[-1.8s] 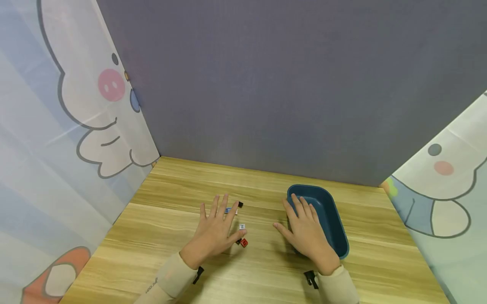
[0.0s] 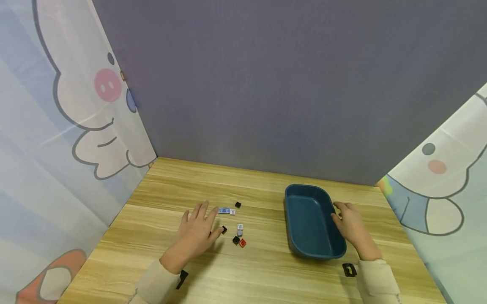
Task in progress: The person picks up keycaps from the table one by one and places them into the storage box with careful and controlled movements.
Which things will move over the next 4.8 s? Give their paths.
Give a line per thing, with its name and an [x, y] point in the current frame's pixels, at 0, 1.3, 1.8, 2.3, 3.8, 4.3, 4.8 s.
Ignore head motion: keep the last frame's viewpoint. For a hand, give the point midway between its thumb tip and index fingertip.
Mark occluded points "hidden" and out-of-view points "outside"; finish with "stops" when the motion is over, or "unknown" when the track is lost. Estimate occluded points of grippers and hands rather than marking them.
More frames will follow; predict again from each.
wide peach patterned keycap: hidden [206, 222] [206, 222] [208, 224] [236, 207] [272, 203] [300, 206]
left hand: [218, 222] [197, 233] [199, 225] [205, 224] [230, 210] [269, 206] [298, 209]

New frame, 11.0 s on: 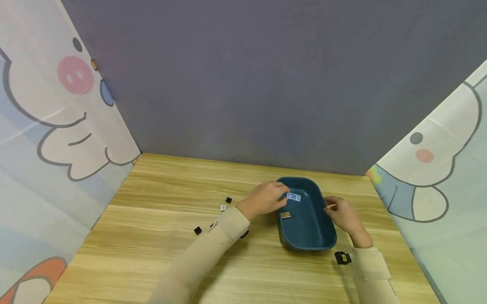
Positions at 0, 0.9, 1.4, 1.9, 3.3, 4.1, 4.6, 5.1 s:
wide blue patterned keycap: [294, 197] [295, 213] stops
small white keycap: [223, 208] [223, 208] [223, 208] hidden [224, 208] [231, 205] [252, 199] [282, 206]
left hand: [290, 199] [298, 203] [283, 202] [248, 201] [218, 213] [227, 208] [250, 203] [281, 211]

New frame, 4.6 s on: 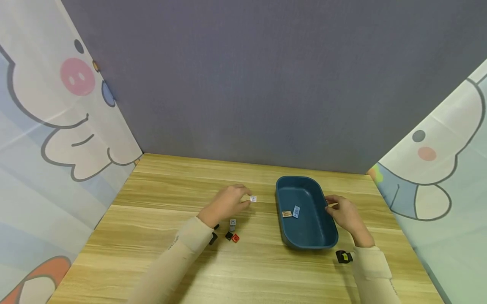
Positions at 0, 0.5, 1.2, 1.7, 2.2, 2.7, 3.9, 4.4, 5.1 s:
small white keycap: [253, 198] [283, 205] [300, 219] [288, 231] stops
left hand: [251, 202] [282, 210] [300, 224] [301, 223] [296, 224] [271, 215] [209, 228] [210, 229] [214, 227]

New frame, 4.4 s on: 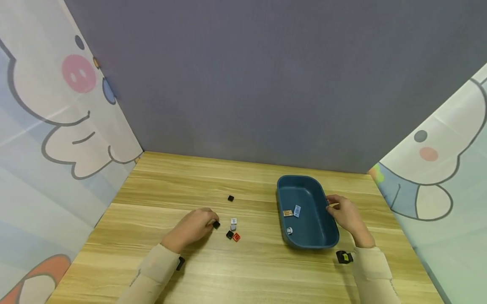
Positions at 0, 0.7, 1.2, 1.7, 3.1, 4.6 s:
small black keycap: [216, 225] [220, 221] [235, 212] [267, 207] hidden [289, 223]
left hand: [211, 228] [215, 227] [232, 217] [266, 211] [299, 218] [228, 198]

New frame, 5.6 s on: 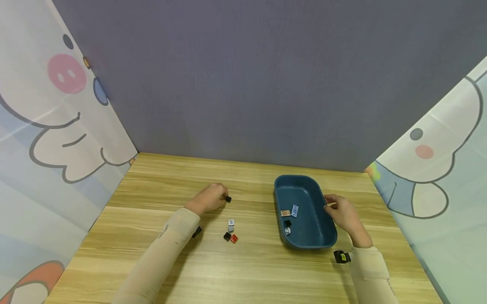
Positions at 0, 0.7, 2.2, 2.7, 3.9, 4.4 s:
small black keycap: [228, 199] [234, 195] [290, 197] hidden [279, 192] [279, 192]
left hand: [222, 204] [231, 201] [291, 202] [292, 198] [248, 213] [209, 216]

